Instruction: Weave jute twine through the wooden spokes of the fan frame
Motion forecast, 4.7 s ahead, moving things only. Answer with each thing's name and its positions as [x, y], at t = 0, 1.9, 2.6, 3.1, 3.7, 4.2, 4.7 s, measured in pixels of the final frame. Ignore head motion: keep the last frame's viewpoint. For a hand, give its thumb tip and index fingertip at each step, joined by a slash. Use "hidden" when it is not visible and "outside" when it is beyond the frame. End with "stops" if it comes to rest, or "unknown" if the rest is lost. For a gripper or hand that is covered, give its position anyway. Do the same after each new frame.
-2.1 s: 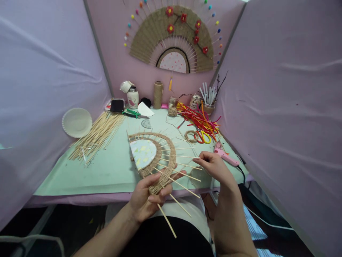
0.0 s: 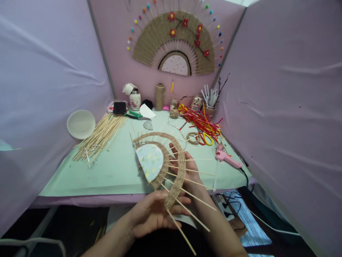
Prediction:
semicircular woven fan frame with wooden spokes: [165, 164] [140, 156] [152, 160] [147, 160] [154, 164] [165, 161] [164, 167]
left hand: [168, 192]/[182, 192] [125, 156]/[124, 165] [136, 158]/[138, 169] [128, 160]/[128, 166] [133, 164]/[134, 170] [149, 162]/[150, 170] unknown
right hand: [178, 150]/[171, 147] [185, 153]/[188, 157] [183, 153]/[184, 157] [191, 152]/[193, 155] [186, 149]/[187, 152] [178, 141]/[175, 141] [177, 142]/[173, 144]

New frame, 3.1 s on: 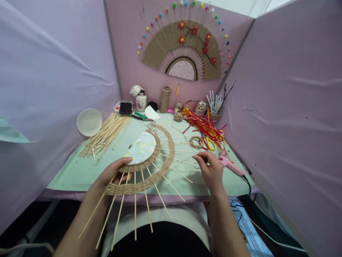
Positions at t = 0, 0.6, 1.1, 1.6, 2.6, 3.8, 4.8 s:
semicircular woven fan frame with wooden spokes: [151, 160] [158, 164] [169, 163] [167, 169] [145, 157] [147, 159] [155, 166]
strand of jute twine: [193, 158] [190, 154] hidden hidden [174, 136] [189, 138] [171, 133]
left hand: [133, 159]/[133, 164] [138, 163]/[138, 170] [154, 163]/[154, 170] unknown
right hand: [195, 155]/[197, 158] [190, 152]/[191, 155] [182, 144]/[179, 144] [182, 145]/[177, 147] [173, 133]/[178, 137] [194, 126]/[196, 129] [171, 129]/[174, 132]

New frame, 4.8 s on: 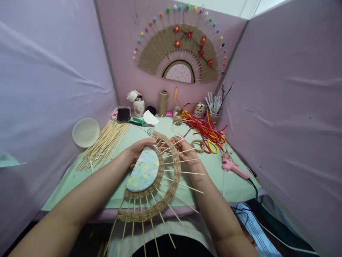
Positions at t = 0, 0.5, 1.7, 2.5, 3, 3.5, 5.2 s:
semicircular woven fan frame with wooden spokes: [158, 177] [153, 171] [158, 156] [155, 171] [157, 176] [158, 180] [160, 181]
strand of jute twine: [173, 140] [168, 133] [174, 127] [171, 124] stops
left hand: [157, 143]/[165, 142] [149, 138]/[158, 134] [147, 136]/[155, 129] [150, 141]/[163, 135] [153, 144]/[169, 139] [155, 146]/[171, 140] [158, 137]/[167, 138]
right hand: [172, 136]/[176, 139] [168, 129]/[170, 131] [168, 120]/[165, 122] [169, 124]/[170, 125] [172, 117]/[172, 120] stops

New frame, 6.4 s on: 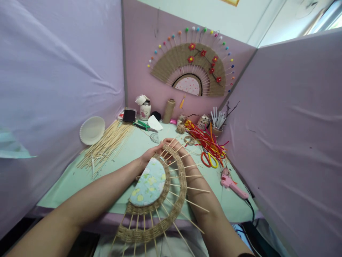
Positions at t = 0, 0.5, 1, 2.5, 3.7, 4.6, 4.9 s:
strand of jute twine: hidden [173, 136] [171, 132] [179, 150] [177, 148] [178, 140] [177, 138]
right hand: [161, 142]/[163, 144] [172, 133]/[174, 135] [178, 127]/[173, 128] [177, 155]/[178, 155] [177, 150]/[177, 150] [180, 137]/[180, 139] [178, 136]/[179, 136]

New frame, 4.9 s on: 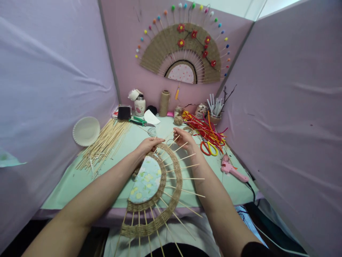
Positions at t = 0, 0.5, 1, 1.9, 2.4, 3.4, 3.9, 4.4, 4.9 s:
semicircular woven fan frame with wooden spokes: [160, 186] [159, 186] [159, 186] [155, 185] [155, 182] [150, 179] stops
strand of jute twine: [174, 131] [176, 134] [171, 144] [176, 141] [179, 138] [169, 148] [177, 140] [178, 146] [175, 150]
left hand: [165, 140]/[164, 141] [164, 139]/[164, 141] [160, 137]/[161, 140] [159, 140]/[156, 139] [158, 140]/[154, 139] unknown
right hand: [174, 128]/[175, 128] [177, 128]/[178, 134] [169, 148]/[169, 148] [177, 140]/[180, 142] [186, 128]/[184, 134] [171, 150]/[169, 149] [178, 135]/[180, 140] [179, 143]/[180, 147] [175, 150]/[177, 152]

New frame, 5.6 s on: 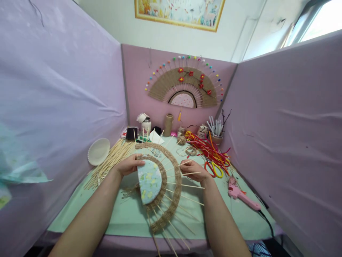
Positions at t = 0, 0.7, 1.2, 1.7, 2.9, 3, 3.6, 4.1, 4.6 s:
semicircular woven fan frame with wooden spokes: [162, 182] [163, 176] [157, 178] [157, 178] [158, 168] [157, 168] [156, 165] stops
strand of jute twine: [181, 166] [182, 156] [186, 154] [186, 152] [181, 157] [182, 157] [186, 155] [188, 154] [189, 153]
left hand: [145, 163]/[149, 160] [146, 158]/[149, 157] [142, 157]/[144, 157] [143, 157]/[144, 157] [140, 153]/[142, 151] [139, 152]/[140, 152] [137, 151]/[139, 151] stops
right hand: [179, 166]/[182, 169] [184, 158]/[182, 158] [189, 152]/[187, 155] [188, 153]/[187, 154] [192, 151]/[181, 159] [193, 150]/[182, 159] [192, 150]/[187, 155] [191, 151]/[188, 155] [193, 151]/[189, 152]

